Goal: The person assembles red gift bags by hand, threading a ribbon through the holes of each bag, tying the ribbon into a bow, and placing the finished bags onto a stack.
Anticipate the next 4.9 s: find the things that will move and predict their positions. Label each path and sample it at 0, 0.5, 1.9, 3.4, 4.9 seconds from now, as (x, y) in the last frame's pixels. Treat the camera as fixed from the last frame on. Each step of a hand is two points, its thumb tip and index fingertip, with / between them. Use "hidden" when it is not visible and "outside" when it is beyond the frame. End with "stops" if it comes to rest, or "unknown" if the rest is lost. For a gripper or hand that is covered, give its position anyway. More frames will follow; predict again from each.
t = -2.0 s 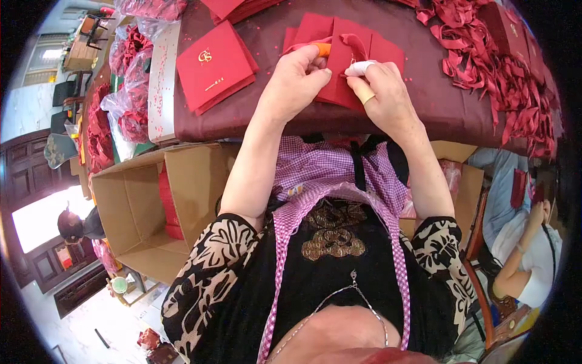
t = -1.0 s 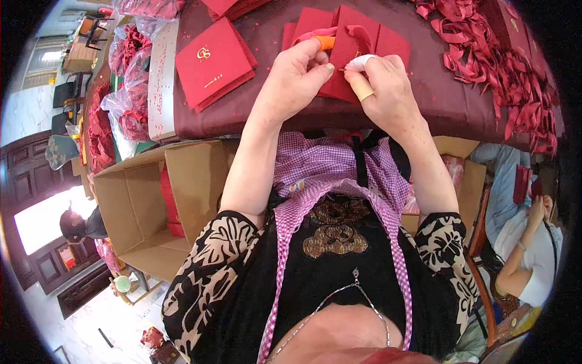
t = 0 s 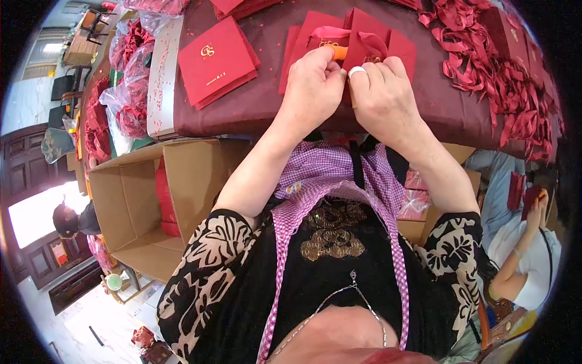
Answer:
red paper gift bag with gold logo: (377, 47) (373, 50) (379, 142) (381, 105) (374, 61)
red satin ribbon: (373, 42) (374, 42) (388, 147) (385, 69) (309, 12)
left hand: (339, 70)/(343, 58) (346, 69)/(347, 56) (361, 103)/(358, 106) (350, 74)/(364, 79) (337, 43)/(322, 30)
right hand: (358, 87)/(359, 83) (360, 78)/(366, 73) (398, 107)/(400, 104) (431, 54)/(428, 58) (388, 96)/(386, 72)

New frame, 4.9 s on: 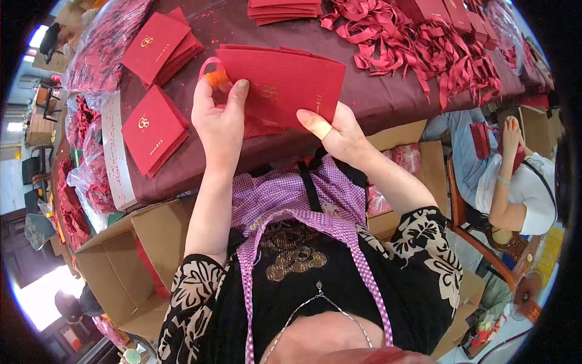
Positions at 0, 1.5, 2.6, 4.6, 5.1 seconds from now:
red paper gift bag with gold logo: (280, 86) (266, 105) (272, 110) (291, 136) (303, 121)
red satin ribbon: (211, 64) (211, 75) (214, 75) (284, 150) (270, 73)
red satin ribbon: hidden (355, 96) hidden (273, 86) (312, 101)
left hand: (243, 83)/(228, 76) (242, 87)/(237, 78) (245, 90)/(243, 78) (242, 85)/(244, 82) (267, 124)/(261, 110)
right hand: (301, 115)/(295, 93) (263, 81)/(260, 75) (259, 77)/(261, 68) (329, 94)/(323, 89) (309, 71)/(303, 67)

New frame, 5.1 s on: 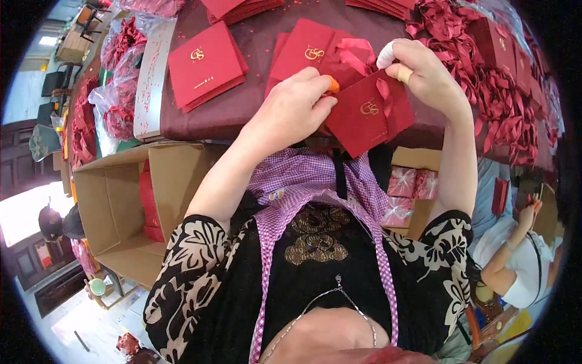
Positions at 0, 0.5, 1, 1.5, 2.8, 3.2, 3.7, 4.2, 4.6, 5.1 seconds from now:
red paper gift bag with gold logo: (368, 111) (367, 112) (347, 80) (342, 69) (363, 72) (364, 68) (367, 69) (370, 65) (374, 63) (369, 72)
red satin ribbon: (353, 53) (361, 52) (321, 31) (304, 26) (330, 31) (329, 31) (333, 31) (332, 32) (338, 31) (338, 40)
red satin ribbon: (386, 96) (385, 104) (370, 84) (374, 49) (372, 53) (369, 53) (375, 56) (376, 55) (382, 54) (383, 58)
left hand: (335, 100)/(333, 83) (335, 81)/(330, 65) (323, 57)/(317, 57) (314, 47)/(309, 49) (329, 71)/(335, 58) (331, 72)/(337, 58) (335, 73)/(340, 61) (340, 73)/(344, 65) stops
right hand: (391, 67)/(387, 61) (391, 68)/(386, 63) (402, 80)/(403, 68) (412, 87)/(414, 78) (360, 91)/(364, 84) (354, 90)/(358, 80) (354, 91)/(358, 85) (356, 86)/(361, 86) (355, 85)/(363, 88) (362, 87)/(371, 89)

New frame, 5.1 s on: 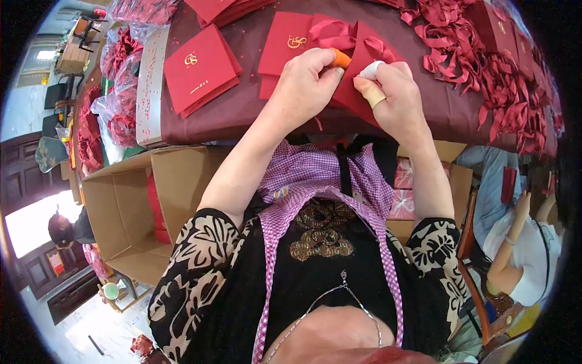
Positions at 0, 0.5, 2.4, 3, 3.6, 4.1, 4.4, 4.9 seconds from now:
red paper gift bag with gold logo: (366, 64) (366, 90) (383, 111) (389, 126) (382, 60) hidden outside outside
red satin ribbon: (331, 34) (322, 46) (359, 63) (361, 71) hidden hidden hidden hidden
red satin ribbon: (378, 48) (378, 61) (398, 111) (398, 94) (386, 35) hidden hidden hidden
left hand: (337, 69)/(343, 58) (348, 95)/(349, 89) (353, 106)/(341, 110) (355, 116)/(348, 123) (336, 41)/(358, 61) (299, 16)/(304, 11) (293, 23)/(296, 14) (283, 21)/(286, 15)
right hand: (359, 80)/(368, 82) (370, 109)/(376, 89) (432, 82)/(433, 66) (445, 53)/(441, 51) (442, 121)/(414, 75) unknown

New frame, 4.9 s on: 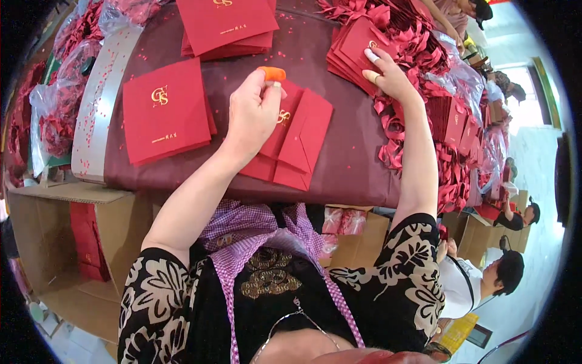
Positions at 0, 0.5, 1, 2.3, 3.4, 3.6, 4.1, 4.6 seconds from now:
red paper gift bag with gold logo: (366, 45) (382, 49) (382, 68) stops
red paper gift bag with gold logo: (293, 127) (293, 127) (293, 127) (296, 132) (296, 140) (297, 141) (301, 144) (302, 150)
red satin ribbon: hidden hidden hidden (358, 157) (364, 135) stops
left hand: (275, 84)/(279, 76) (278, 90)/(265, 82) (279, 99)/(263, 89) (273, 96)/(265, 87) (280, 103)/(284, 86) (283, 106)/(291, 89) (290, 109)/(302, 91) (290, 109)/(305, 91)
right hand: (364, 73)/(366, 50) (392, 67)/(394, 44) (377, 116)/(380, 106) (415, 127)/(421, 124) (312, 118)/(314, 109) (311, 116)/(315, 110) (315, 113)/(320, 112) (315, 114)/(320, 114)

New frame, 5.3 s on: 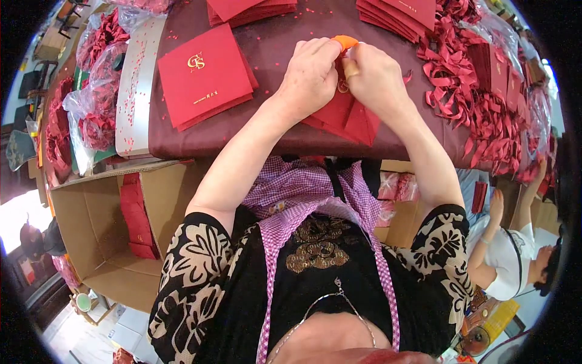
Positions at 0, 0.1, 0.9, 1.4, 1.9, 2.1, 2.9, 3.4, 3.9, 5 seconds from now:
red paper gift bag with gold logo: (346, 98) (345, 99) (351, 100) (354, 104) (364, 95) (362, 95) (367, 105) (373, 116) (368, 115) (359, 118)
red satin ribbon: (407, 77) (406, 77) (410, 77) (415, 93) (411, 99) (409, 101) (403, 111) (403, 113) hidden (417, 82)
left hand: (329, 61)/(346, 48) (330, 61)/(346, 47) (331, 61)/(347, 42) (336, 63)/(350, 47) (343, 62)/(346, 50) (342, 60)/(345, 51) (347, 67)/(351, 53) (353, 74)/(350, 61) (348, 73)/(352, 61) (350, 78)/(357, 69)
right hand: (347, 61)/(353, 62) (347, 62)/(352, 61) (355, 59)/(358, 63) (355, 61)/(356, 63) (364, 60)/(368, 60) (362, 63)/(367, 61) (370, 64)/(366, 54) (368, 66)/(364, 58) (374, 65)/(372, 56) (368, 74)/(372, 69)

